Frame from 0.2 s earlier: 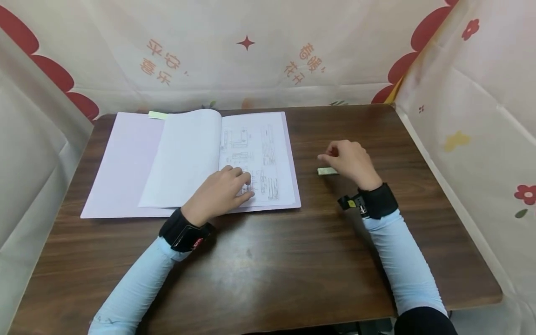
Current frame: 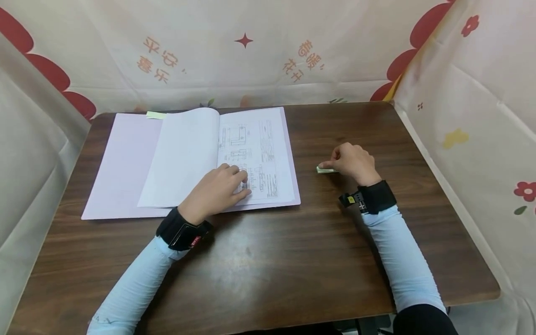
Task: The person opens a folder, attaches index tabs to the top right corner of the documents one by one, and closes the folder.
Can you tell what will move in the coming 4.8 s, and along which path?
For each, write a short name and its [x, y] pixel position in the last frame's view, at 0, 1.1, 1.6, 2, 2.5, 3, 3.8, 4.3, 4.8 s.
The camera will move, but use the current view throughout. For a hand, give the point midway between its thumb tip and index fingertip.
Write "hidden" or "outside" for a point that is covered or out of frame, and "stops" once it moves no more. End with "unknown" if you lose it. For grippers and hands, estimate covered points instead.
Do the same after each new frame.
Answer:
pale green index tab: hidden hidden [337, 167] [333, 167] [340, 165] [353, 160] [298, 136] [281, 120] [278, 121]
left hand: [255, 188] [302, 178] [334, 181] [330, 183] [331, 183] [333, 181] [282, 191] [281, 195] [279, 195]
right hand: [336, 166] [347, 159] [349, 162] [349, 164] [359, 161] [360, 157] [306, 136] [289, 117] [284, 119]

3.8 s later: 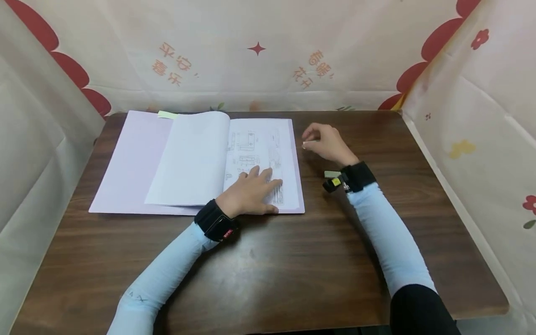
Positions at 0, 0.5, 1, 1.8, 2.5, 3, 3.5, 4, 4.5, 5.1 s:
white printed drawing page: [261, 163] [261, 163] [261, 163] [261, 163] [261, 163] [261, 163] [261, 167] [260, 165] [218, 151] [189, 160]
pale green index tab: [306, 143] [290, 125] [286, 127] [286, 126] [291, 126] [295, 127] [295, 127] [295, 127] [240, 66] [166, 114]
left hand: [288, 196] [286, 200] [285, 200] [284, 201] [285, 200] [282, 198] [274, 202] [260, 196] [207, 195] [183, 207]
right hand: [313, 143] [297, 122] [292, 124] [300, 120] [303, 126] [294, 192] [293, 193] [294, 183] [293, 199] [292, 199]

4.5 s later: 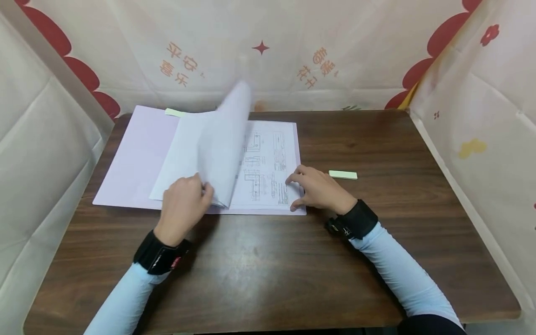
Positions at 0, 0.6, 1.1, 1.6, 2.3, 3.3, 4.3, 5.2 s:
white printed drawing page: [223, 149] [195, 158] stops
pale green index tab: [244, 65] [173, 113] [173, 113] hidden hidden hidden hidden hidden
pale green index tab: hidden hidden hidden hidden hidden [345, 173] [353, 172] [363, 162]
left hand: [212, 191] [189, 203] [243, 184] [263, 184] [266, 187] [345, 188] [342, 190] [340, 174]
right hand: [297, 197] [297, 197] [301, 194] [340, 164] [351, 176] [357, 171] [374, 168] [366, 164]

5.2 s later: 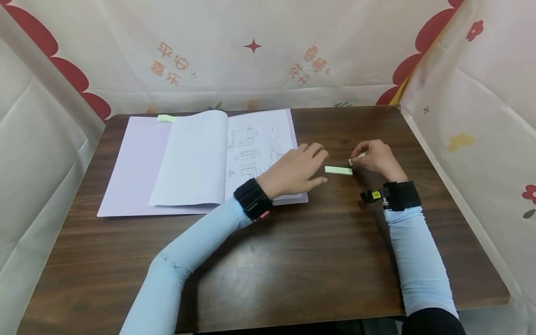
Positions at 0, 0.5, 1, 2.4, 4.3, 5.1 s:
lilac document folder: [204, 163] [204, 163] [204, 163] [204, 163] hidden [219, 155]
white printed drawing page: [193, 160] [193, 160] [193, 160] [193, 160] [193, 160] [206, 150]
pale green index tab: [356, 158] [319, 146] [287, 122] [283, 121] [295, 120] [295, 120]
left hand: [334, 170] [282, 183] [281, 189] [280, 188] unknown
right hand: [360, 160] [324, 147] [294, 119] [296, 118] [292, 185] [296, 188]

